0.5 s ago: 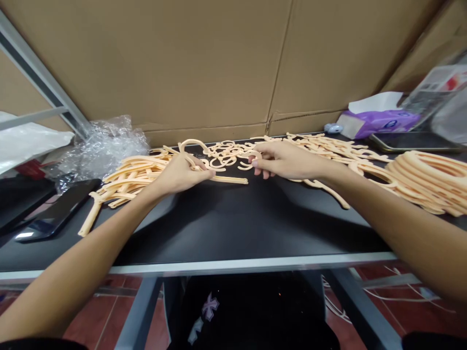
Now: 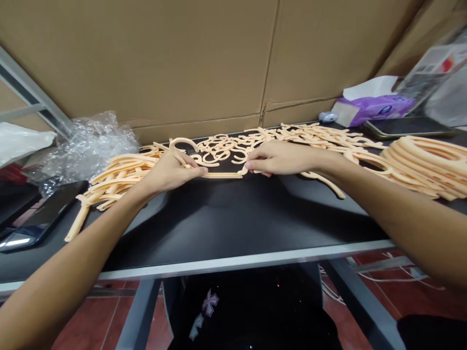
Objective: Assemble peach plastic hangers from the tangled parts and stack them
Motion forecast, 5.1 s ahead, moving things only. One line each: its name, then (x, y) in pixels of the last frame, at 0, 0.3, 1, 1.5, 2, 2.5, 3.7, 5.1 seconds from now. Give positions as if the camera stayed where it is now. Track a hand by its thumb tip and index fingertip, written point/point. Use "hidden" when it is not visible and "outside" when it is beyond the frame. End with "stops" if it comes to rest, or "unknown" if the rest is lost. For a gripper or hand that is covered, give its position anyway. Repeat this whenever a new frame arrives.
left hand: (208, 172)/(199, 178) (209, 174)/(199, 181) (209, 175)/(200, 180) (209, 174)/(199, 180) (208, 175)/(198, 181) (209, 176)/(193, 183) (208, 178)/(194, 186) (208, 179)/(185, 186)

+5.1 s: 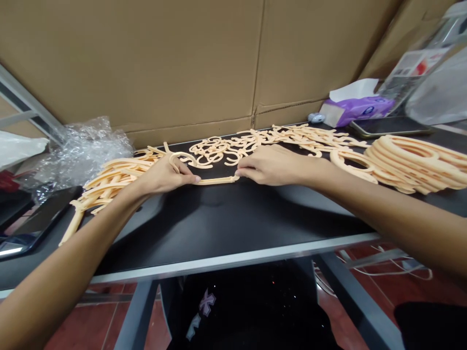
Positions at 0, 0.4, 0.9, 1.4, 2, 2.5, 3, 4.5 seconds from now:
peach hanger body with large hook: (180, 173) (179, 173) (179, 173) (160, 153) (169, 155) (175, 144) (164, 117) (149, 157)
small peach clip hook: (237, 177) (237, 177) (236, 176) hidden hidden hidden (243, 134) (230, 160)
left hand: (202, 181)/(179, 189) (201, 181)/(179, 189) (199, 179)/(189, 187) (189, 151)/(182, 155) (197, 157)/(193, 161) (190, 150)/(183, 144) (232, 161)/(224, 179) (224, 154)/(215, 174)
right hand: (239, 171)/(246, 178) (239, 172)/(247, 177) (239, 171)/(246, 177) (270, 118)/(281, 135) (246, 150)/(248, 157) (246, 147)/(249, 154) (247, 137)/(246, 144) (234, 157)/(237, 163)

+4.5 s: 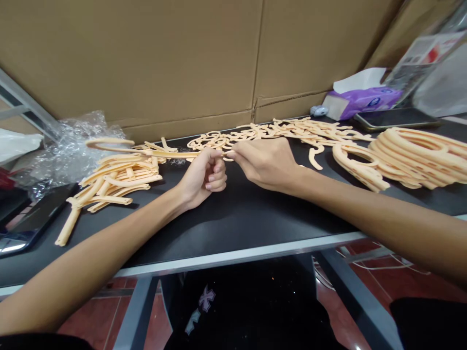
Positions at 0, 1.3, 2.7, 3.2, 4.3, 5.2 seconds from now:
peach hanger body with large hook: (144, 153) (151, 146) (158, 149) (160, 137) (228, 139) (228, 131)
small peach clip hook: (228, 156) (229, 155) (233, 154) (240, 141) (261, 119) (260, 129)
left hand: (222, 149)/(212, 170) (216, 154)/(214, 170) (219, 161)/(210, 168) (226, 167)/(218, 177) (234, 230)/(213, 229) (205, 200)/(198, 206)
right hand: (232, 152)/(236, 158) (230, 152)/(235, 157) (233, 148)/(237, 159) (235, 148)/(233, 145) (249, 117)/(245, 103) (263, 130)/(251, 118)

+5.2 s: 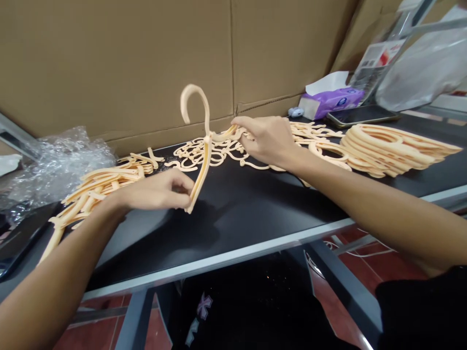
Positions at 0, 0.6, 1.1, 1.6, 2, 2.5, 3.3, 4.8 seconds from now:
peach hanger body with large hook: (209, 139) (172, 125) (152, 155) (154, 156) (155, 156) (156, 157) (155, 157) (152, 153)
small peach clip hook: (241, 134) (220, 160) (221, 159) (222, 157) (225, 156) (227, 155) (227, 160) (229, 168)
left hand: (191, 208)/(185, 214) (209, 154)/(207, 166) (195, 160)/(188, 172) (196, 162)/(186, 173) stops
right hand: (243, 135)/(231, 125) (227, 156)/(218, 156) (213, 168)/(211, 155) (218, 152)/(222, 156) (220, 156)/(230, 158) (227, 161)/(226, 155) (223, 158)/(230, 167) (227, 169)/(233, 175)

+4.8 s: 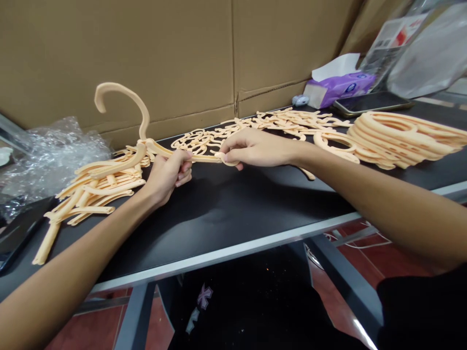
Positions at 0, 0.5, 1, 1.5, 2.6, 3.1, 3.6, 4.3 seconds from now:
peach hanger body with large hook: (144, 144) (147, 141) (144, 146) (145, 167) (162, 184) stops
small peach clip hook: (228, 160) (222, 147) (222, 145) (217, 158) (231, 180) (235, 179) (232, 181) (225, 180)
left hand: (193, 157)/(181, 168) (200, 149)/(188, 163) (219, 186)/(213, 188) (206, 169)/(208, 168) (214, 184)/(218, 188) stops
right hand: (226, 162)/(232, 168) (217, 154)/(233, 160) (215, 151)/(235, 156) (213, 166)/(230, 169) (228, 179)/(234, 185) (235, 179)/(240, 185) (231, 179)/(236, 186) (232, 176)/(232, 184)

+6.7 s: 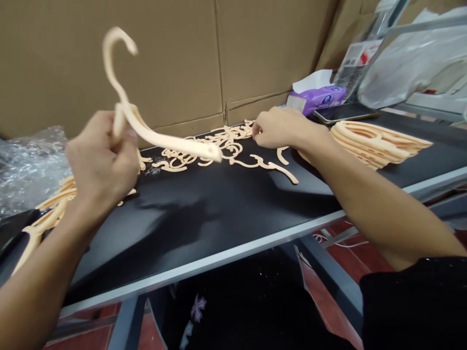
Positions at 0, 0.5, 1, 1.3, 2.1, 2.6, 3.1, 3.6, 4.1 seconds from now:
peach hanger body with large hook: (125, 109) (187, 146) (189, 161) (191, 164) (177, 151) (171, 153) (167, 156) (167, 173) (167, 176)
curved peach hanger arm piece: (282, 170) (278, 168) (265, 150) (245, 147) hidden hidden hidden hidden hidden
small peach clip hook: (247, 163) (247, 163) (247, 163) (247, 163) (247, 163) (248, 166) (236, 159) (232, 169) (236, 175)
left hand: (134, 134)/(130, 120) (185, 165)/(175, 165) (193, 168)/(166, 183) (195, 169)/(162, 183) (183, 157)/(154, 176) (177, 154)/(150, 175) (181, 158)/(166, 173) (179, 177)/(174, 185) (181, 182)/(175, 193)
right hand: (252, 141)/(256, 139) (265, 169)/(266, 162) (250, 146)/(265, 149) (239, 145)/(247, 150) (231, 148)/(233, 150) (223, 162)/(229, 162) (217, 173)/(232, 167) (224, 175)/(238, 177) (227, 180)/(238, 183)

